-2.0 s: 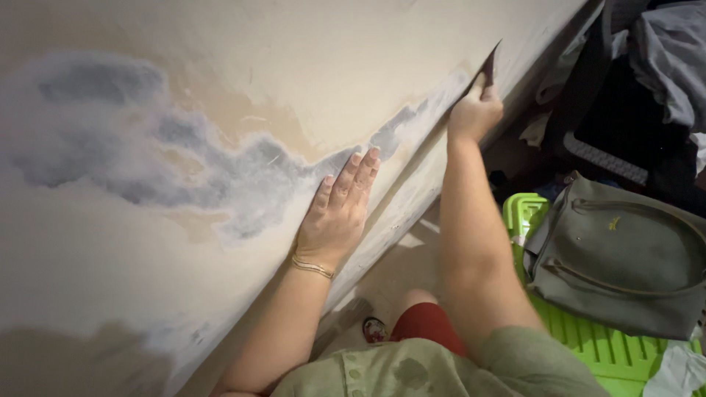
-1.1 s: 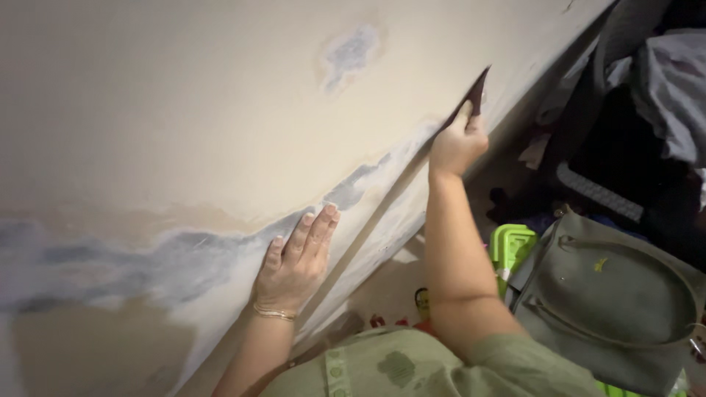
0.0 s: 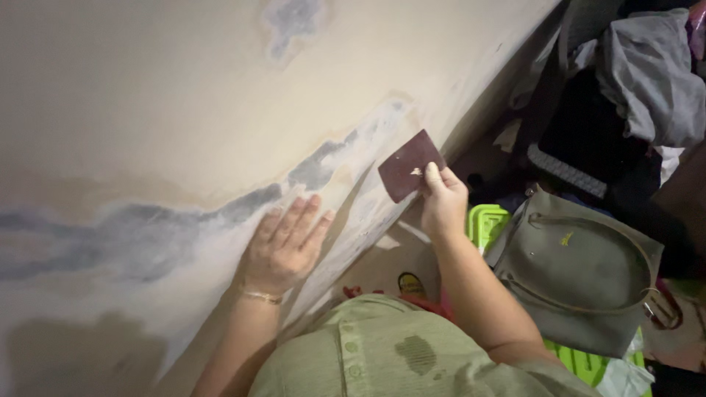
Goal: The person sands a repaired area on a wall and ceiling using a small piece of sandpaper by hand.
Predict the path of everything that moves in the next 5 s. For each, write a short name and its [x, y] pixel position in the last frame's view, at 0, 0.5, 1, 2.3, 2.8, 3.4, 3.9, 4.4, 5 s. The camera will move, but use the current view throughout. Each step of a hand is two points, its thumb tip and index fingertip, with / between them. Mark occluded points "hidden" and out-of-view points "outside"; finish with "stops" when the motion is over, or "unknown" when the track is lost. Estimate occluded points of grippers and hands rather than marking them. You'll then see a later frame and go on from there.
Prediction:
small maroon sandpaper sheet with pale backing: [410, 165] [388, 200] [366, 203] [101, 278] [59, 286] [163, 242] [104, 271] [69, 274] [39, 297]
left hand: [318, 225]/[330, 205] [374, 210]/[368, 186] [361, 212]/[356, 195] [126, 268]/[97, 260] [109, 278]/[67, 274] [177, 244]/[149, 231] [141, 263]/[103, 249] [113, 280]/[64, 263] [97, 281]/[41, 287]
right hand: [432, 165]/[421, 158] [416, 189]/[401, 186] [387, 218]/[374, 206] [358, 149]/[350, 134] [315, 133]/[307, 77] [315, 132]/[305, 77] [315, 133]/[306, 76] [315, 131]/[306, 73] [315, 135]/[306, 81]

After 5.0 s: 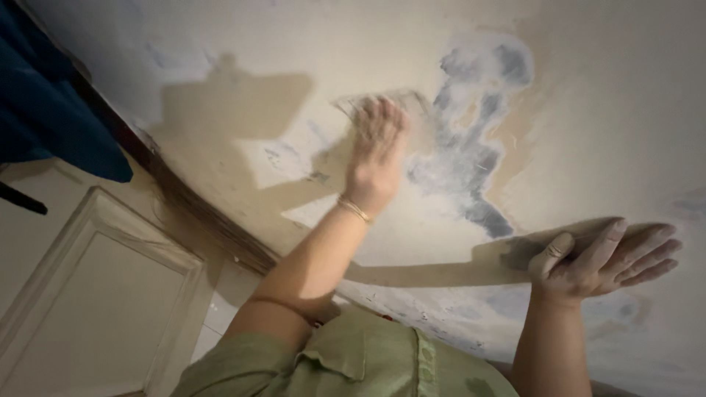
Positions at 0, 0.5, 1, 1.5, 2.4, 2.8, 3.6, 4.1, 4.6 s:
small maroon sandpaper sheet with pale backing: [384, 116] [404, 134] [422, 164] [414, 163] [406, 165] [418, 149] [442, 114] [445, 112] [447, 115]
left hand: [391, 139]/[401, 117] [397, 145]/[415, 122] [421, 171]/[437, 159] [418, 172]/[434, 157] [410, 180]/[425, 163] [418, 168]/[435, 151] [418, 139]/[444, 115] [431, 133]/[455, 107] [427, 141]/[453, 116]
right hand: [570, 242]/[624, 218] [569, 241]/[624, 218] [570, 241]/[625, 218] [571, 240]/[624, 216] [569, 242]/[623, 218] [568, 240]/[621, 214] [547, 213]/[598, 181] stops

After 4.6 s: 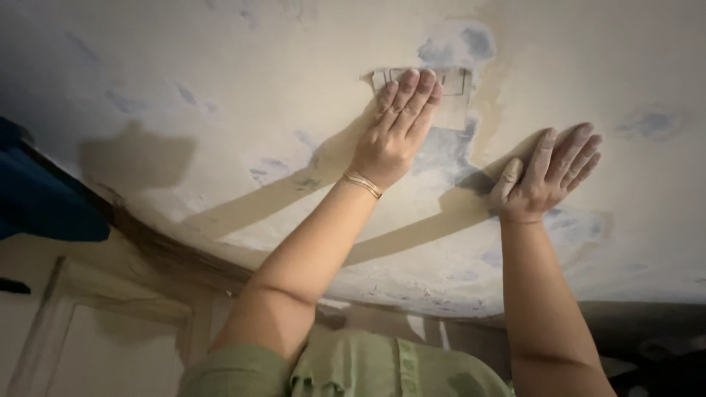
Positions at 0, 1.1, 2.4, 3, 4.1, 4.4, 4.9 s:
small maroon sandpaper sheet with pale backing: [422, 96] [398, 157] [419, 112] [415, 123] [403, 150] [423, 115] [424, 132]
left hand: [409, 123]/[428, 95] [398, 162]/[414, 144] [406, 131]/[427, 109] [409, 138]/[429, 116] [398, 160]/[415, 143] [408, 133]/[426, 114] [408, 145]/[428, 126]

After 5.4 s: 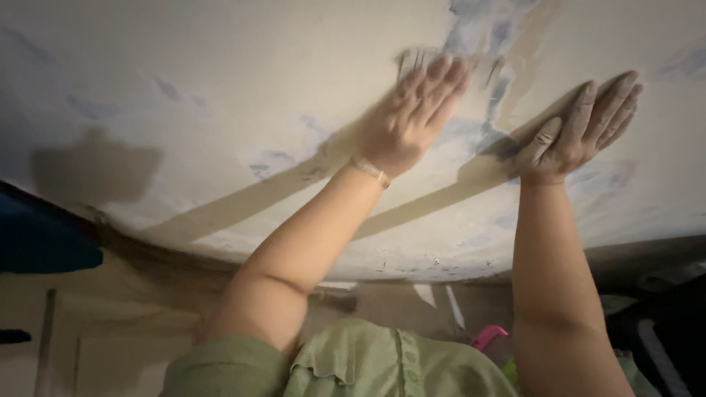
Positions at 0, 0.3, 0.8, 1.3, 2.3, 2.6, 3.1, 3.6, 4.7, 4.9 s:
small maroon sandpaper sheet with pale backing: [447, 82] [437, 85] [433, 84] [436, 71] [436, 69] [419, 103] [415, 104] [410, 123] [435, 79] [417, 128]
left hand: [429, 100]/[454, 81] [431, 93]/[455, 71] [422, 102]/[448, 77] [425, 94]/[452, 68] [418, 90]/[448, 62] [415, 106]/[444, 84] [413, 119]/[434, 93] [406, 130]/[424, 106] [427, 98]/[446, 72] [418, 131]/[437, 108]

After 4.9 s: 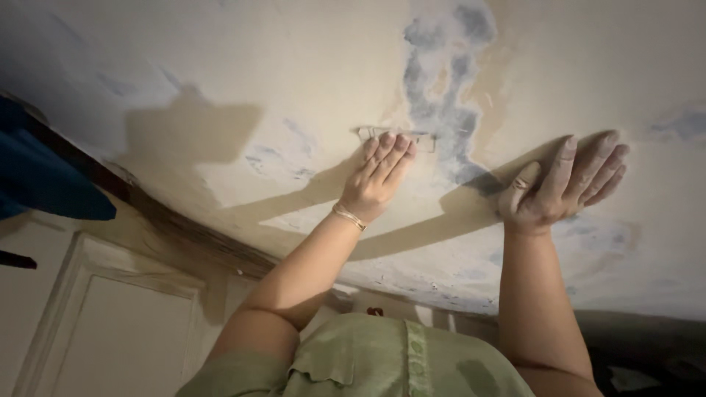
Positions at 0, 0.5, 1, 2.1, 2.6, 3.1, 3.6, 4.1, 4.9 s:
small maroon sandpaper sheet with pale backing: [396, 151] [392, 154] [392, 155] [398, 127] [399, 116] [387, 193] [369, 205] [384, 235] [382, 221]
left hand: [399, 154]/[416, 135] [392, 154]/[411, 138] [392, 166]/[407, 146] [395, 139]/[415, 119] [393, 124]/[411, 100] [379, 199]/[393, 184] [366, 218]/[373, 197] [387, 253]/[389, 230] [362, 227]/[361, 221]
right hand: [538, 170]/[574, 136] [540, 166]/[573, 133] [541, 164]/[574, 132] [539, 168]/[571, 136] [540, 167]/[570, 138] [536, 170]/[568, 135] [468, 227]/[468, 213] [393, 246]/[391, 232] [344, 264]/[373, 238]

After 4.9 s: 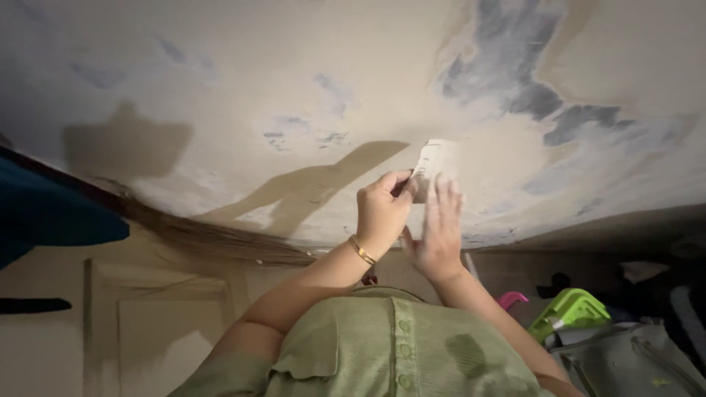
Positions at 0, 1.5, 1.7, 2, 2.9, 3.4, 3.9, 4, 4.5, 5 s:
small maroon sandpaper sheet with pale backing: [437, 169] [434, 136] [545, 148] [444, 128] [528, 144] [556, 149] [539, 141] [511, 117] [492, 114] [521, 134]
left hand: [416, 180]/[411, 174] [365, 110]/[364, 70] [368, 110]/[371, 73] [373, 108]/[375, 72] stops
right hand: [401, 223]/[434, 189] [433, 142]/[459, 125] [519, 163]/[536, 133] [454, 134]/[468, 118] [492, 143]/[514, 139] [525, 141]/[554, 138] [509, 138]/[534, 126] [487, 135]/[514, 119] [478, 137]/[503, 121] [492, 145]/[514, 134]

